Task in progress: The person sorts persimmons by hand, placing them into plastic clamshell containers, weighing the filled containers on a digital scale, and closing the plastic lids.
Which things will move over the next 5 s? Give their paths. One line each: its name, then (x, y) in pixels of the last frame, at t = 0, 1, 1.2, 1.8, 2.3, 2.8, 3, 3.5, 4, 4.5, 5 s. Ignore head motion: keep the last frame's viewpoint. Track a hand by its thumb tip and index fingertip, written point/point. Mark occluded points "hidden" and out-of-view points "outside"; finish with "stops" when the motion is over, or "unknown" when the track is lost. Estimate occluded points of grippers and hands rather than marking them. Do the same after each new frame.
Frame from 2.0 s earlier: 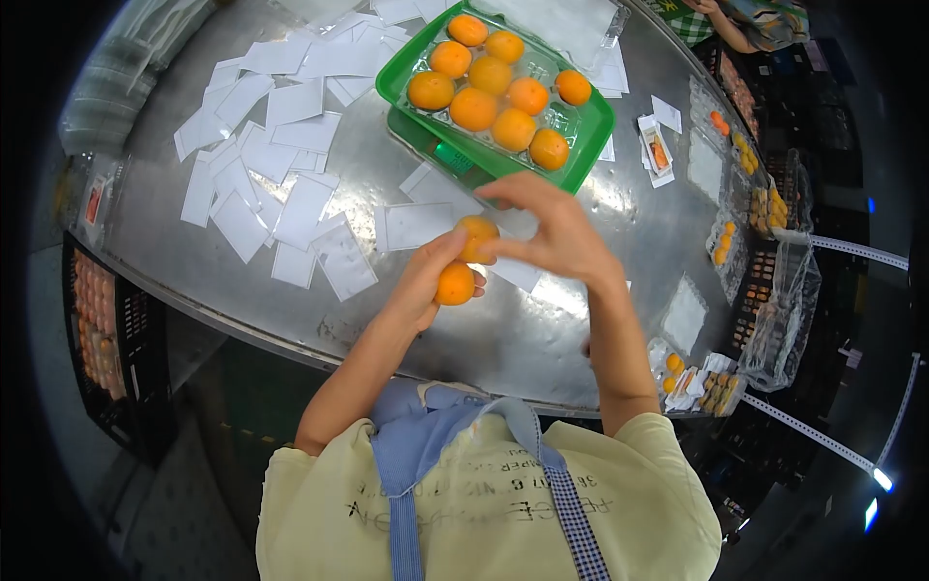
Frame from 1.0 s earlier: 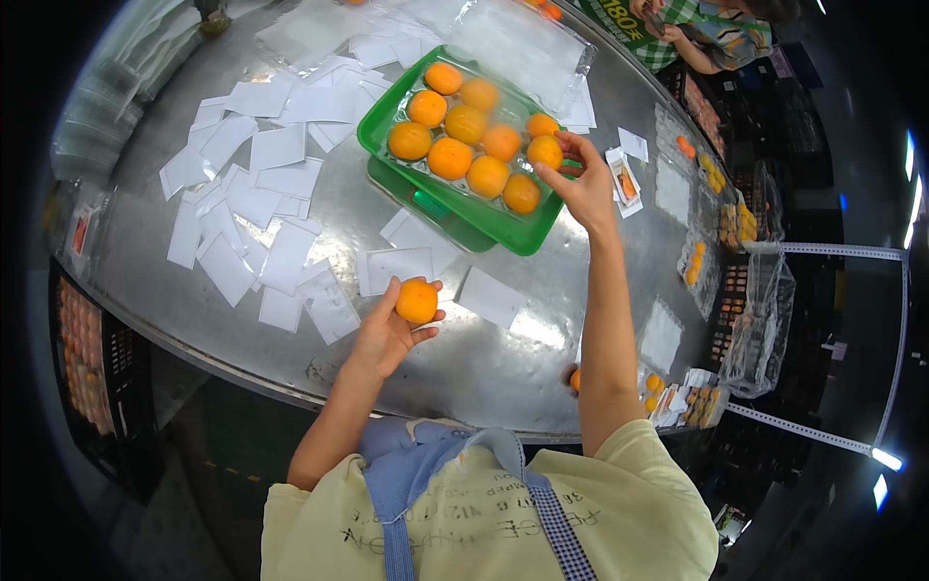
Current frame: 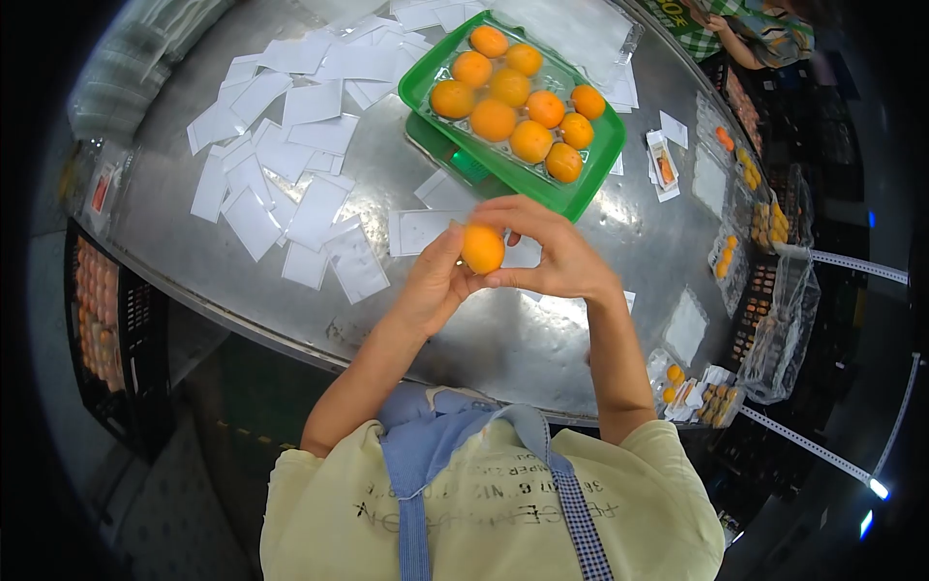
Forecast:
orange persimmon: (482, 248) (497, 268) (512, 241) (581, 135) (582, 92) (559, 74) stops
left hand: (449, 223)/(486, 225) (460, 253)/(500, 271) (452, 256)/(491, 267) (474, 286)/(486, 283) (470, 282)/(482, 278) (459, 275)/(471, 271) (462, 276)/(475, 271) (458, 276)/(472, 272) (463, 283)/(476, 280) (466, 292)/(480, 287) (452, 305)/(459, 313)
right hand: (490, 279)/(482, 219) (494, 297)/(488, 242) (508, 273)/(506, 218) (576, 147)/(584, 111) (575, 99)/(586, 77) (548, 82)/(571, 67) (547, 84)/(570, 69) (591, 84)/(597, 73) (629, 144)/(634, 131) (620, 208)/(625, 195) (609, 203)/(616, 187)

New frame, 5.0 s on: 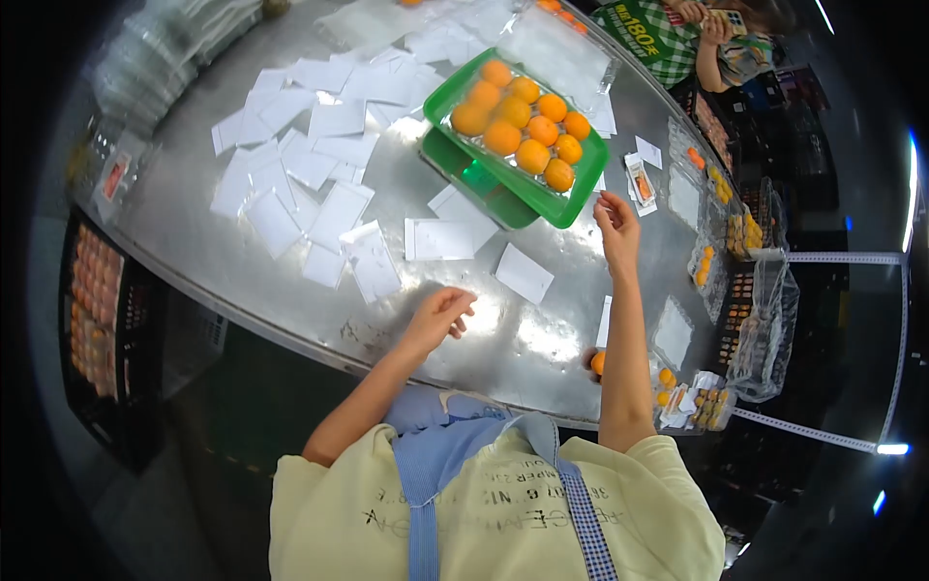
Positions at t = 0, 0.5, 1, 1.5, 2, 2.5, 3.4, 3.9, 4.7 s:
pair of persimmons: (598, 363) (598, 363) (598, 363) (598, 363) (599, 364) (660, 392) (656, 398) stops
left hand: (467, 295)/(472, 305) (436, 287)/(445, 309) (479, 317)/(478, 305) (523, 367)/(523, 364) (563, 387)/(561, 384) (572, 385)/(567, 382) (568, 385)/(564, 382) (557, 386)/(554, 383) (647, 349)/(635, 342)
right hand: (597, 208)/(602, 195) (595, 212)/(586, 210) (541, 334)/(539, 323) (613, 395)/(625, 389) (595, 374)/(617, 358) (662, 393)/(676, 390) (661, 397)/(673, 398) (652, 398)/(669, 400) (671, 400)/(680, 398)

